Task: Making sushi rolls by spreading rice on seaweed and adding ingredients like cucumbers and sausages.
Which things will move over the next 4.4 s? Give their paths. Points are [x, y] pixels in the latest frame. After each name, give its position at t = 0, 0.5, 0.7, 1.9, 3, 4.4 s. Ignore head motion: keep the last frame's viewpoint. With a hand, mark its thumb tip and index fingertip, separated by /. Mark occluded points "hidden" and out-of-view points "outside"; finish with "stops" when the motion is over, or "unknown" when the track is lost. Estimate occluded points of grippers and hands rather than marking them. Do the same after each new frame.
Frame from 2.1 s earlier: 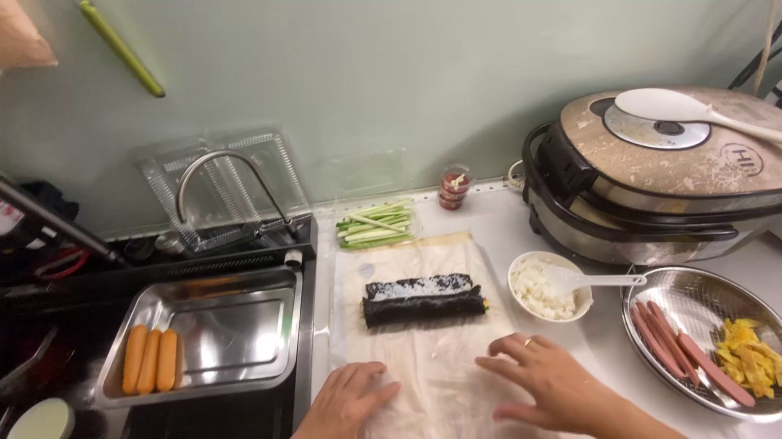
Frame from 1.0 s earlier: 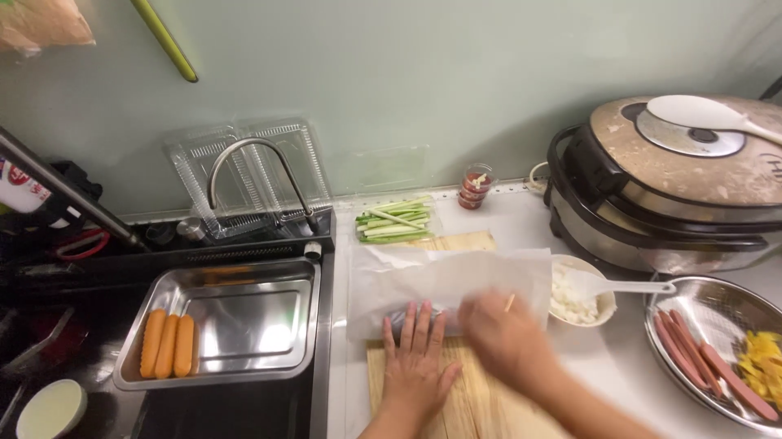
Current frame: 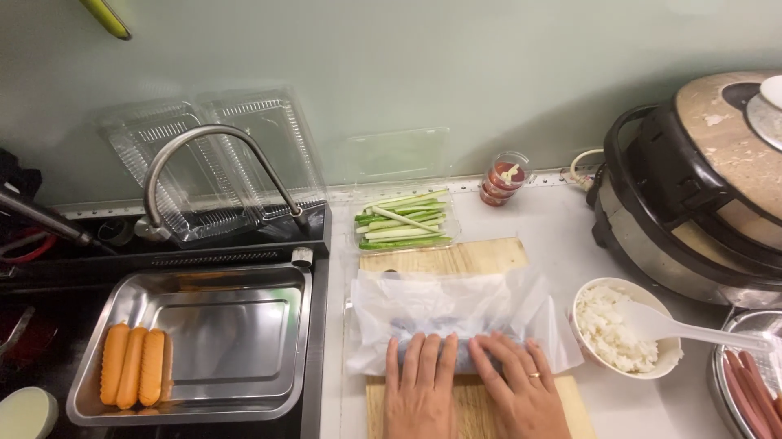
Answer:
seaweed sushi roll: [459, 354] [458, 336] [457, 345] [454, 330] [466, 348] [458, 333]
white parchment paper sheet: [457, 317] [456, 309] [455, 311] [452, 301] [458, 315] [456, 292]
left hand: [454, 380]/[448, 335] [463, 349]/[448, 326] [458, 374]/[451, 329] [467, 351]/[450, 309] [451, 375]/[461, 343] [464, 339]/[451, 312]
right hand: [482, 386]/[476, 341] [480, 356]/[471, 318] [483, 366]/[477, 326] [471, 357]/[465, 301] [507, 253]/[511, 250] [486, 350]/[477, 308]

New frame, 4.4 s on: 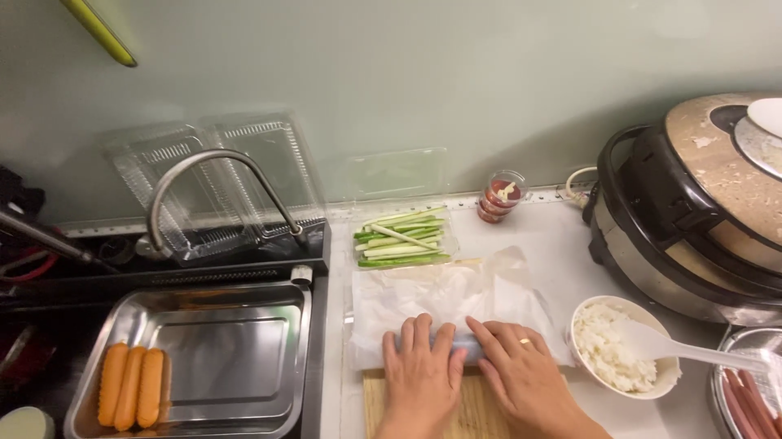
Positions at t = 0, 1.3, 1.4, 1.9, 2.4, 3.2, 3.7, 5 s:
seaweed sushi roll: [457, 348] [459, 319] [461, 320] [464, 315] [457, 308] [461, 315] [469, 350] [476, 357]
white parchment paper sheet: [455, 307] [451, 294] [454, 295] [454, 292] [450, 295] [448, 297] [453, 320] [474, 389]
left hand: [463, 354]/[449, 327] [468, 335]/[450, 303] [462, 329]/[449, 303] [466, 352]/[454, 304] [448, 332]/[440, 297] [451, 346]/[451, 307] [460, 370]/[480, 343] [478, 363]/[478, 337]
right hand: [485, 365]/[475, 323] [465, 348]/[461, 299] [471, 343]/[463, 299] [472, 358]/[478, 303] [484, 323]/[473, 282] [505, 280]/[517, 241] [537, 266]/[524, 267] outside/[509, 429]

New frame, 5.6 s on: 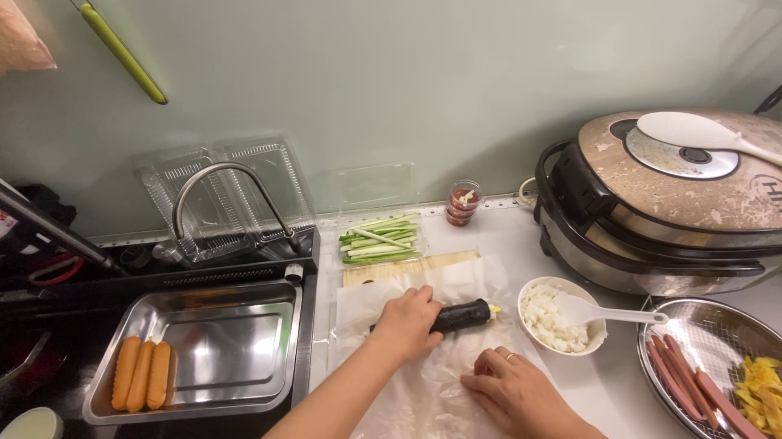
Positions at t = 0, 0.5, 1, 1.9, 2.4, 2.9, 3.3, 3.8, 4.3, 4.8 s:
seaweed sushi roll: [433, 321] [400, 256] [428, 356] [431, 370] [431, 370] [431, 370] [431, 370] [431, 370] [435, 362] [427, 359]
white parchment paper sheet: [434, 357] [432, 362] [448, 369] [447, 371] [445, 368] [446, 373] [439, 380] [437, 368] stops
left hand: [437, 340]/[436, 314] [412, 276]/[404, 247] [438, 380]/[442, 335] outside/[413, 414] outside/[415, 415] outside/[412, 417] outside/[409, 417] outside/[407, 418] [470, 436]/[448, 363] [463, 428]/[440, 363]
right hand: [474, 397]/[465, 385] [469, 409]/[459, 372] outside outside/[437, 436] outside outside [484, 428]/[488, 423] [584, 355]/[597, 358] [592, 355]/[601, 342] [622, 317]/[621, 307]

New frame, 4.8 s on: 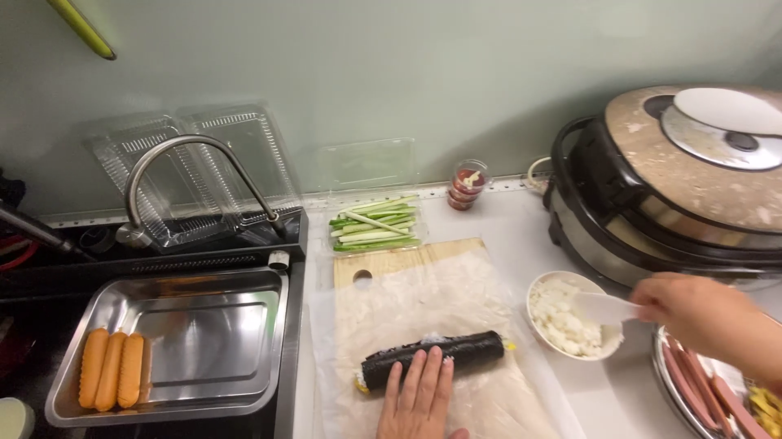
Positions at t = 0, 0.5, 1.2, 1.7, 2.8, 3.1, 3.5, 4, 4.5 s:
small translucent white rice paddle: [626, 309] [450, 309] [442, 310] [455, 286] [462, 277] [463, 276] [541, 278] [650, 332] [630, 330]
left hand: [469, 428]/[445, 361] [444, 359]/[446, 349] [447, 361]/[446, 347] [448, 361]/[449, 352] [414, 303]/[418, 280] [429, 290]/[436, 286] [504, 276]/[507, 273] [544, 305]/[538, 286] [538, 311]/[520, 277]
right hand: [644, 315]/[642, 304] [452, 307]/[449, 300] [447, 312]/[446, 304] [462, 292]/[459, 285] [477, 277]/[463, 272] [484, 277]/[461, 276] [564, 283]/[549, 271] [647, 337]/[641, 308] [630, 334]/[642, 332]

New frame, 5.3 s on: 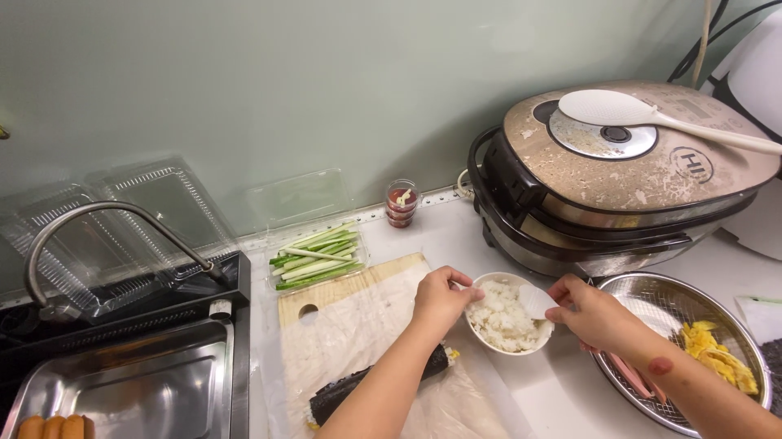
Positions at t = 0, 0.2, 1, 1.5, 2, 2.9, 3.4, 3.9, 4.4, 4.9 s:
seaweed sushi roll: [379, 384] [379, 384] [379, 384] [379, 384] [373, 373] [376, 349] [372, 336] [372, 326] stops
white parchment paper sheet: [376, 359] [376, 359] [376, 359] [372, 369] [370, 329] [373, 330] [372, 314] stops
left hand: [479, 293]/[468, 288] [473, 296]/[463, 287] outside outside [390, 400]/[363, 357] [380, 369]/[358, 332] [373, 368]/[357, 321] [369, 336]/[354, 312] [373, 330]/[356, 310] [376, 342]/[356, 303]
right hand: [546, 312]/[553, 299] [543, 310]/[549, 290] [449, 438]/[429, 395] [439, 347]/[422, 331] [379, 410]/[360, 378] [384, 366]/[380, 318] [388, 355]/[367, 323] [385, 334]/[370, 307] [378, 340]/[369, 301] [388, 303]/[383, 268]

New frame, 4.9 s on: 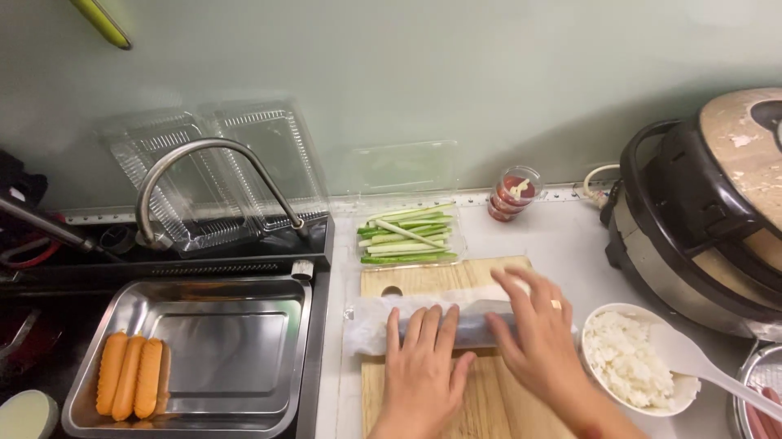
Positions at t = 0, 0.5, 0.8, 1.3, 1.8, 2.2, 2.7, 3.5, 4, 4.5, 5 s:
seaweed sushi roll: [462, 330] [475, 381] [476, 406] outside outside outside outside [477, 433] [469, 420] [476, 418] [470, 398]
white parchment paper sheet: [458, 320] [468, 341] [486, 366] outside [466, 408] [475, 433] [471, 408] stops
left hand: [469, 357]/[452, 307] [457, 378]/[432, 296] [454, 376]/[443, 324] outside [445, 276]/[444, 243] outside outside/[494, 435] outside/[485, 408] outside/[451, 391] outside/[487, 392] [504, 426]/[488, 362]
right hand: [493, 316]/[497, 274] [557, 299]/[548, 305] [617, 345]/[608, 350] outside outside outside outside outside/[503, 418] outside/[475, 398] outside/[503, 347] outside

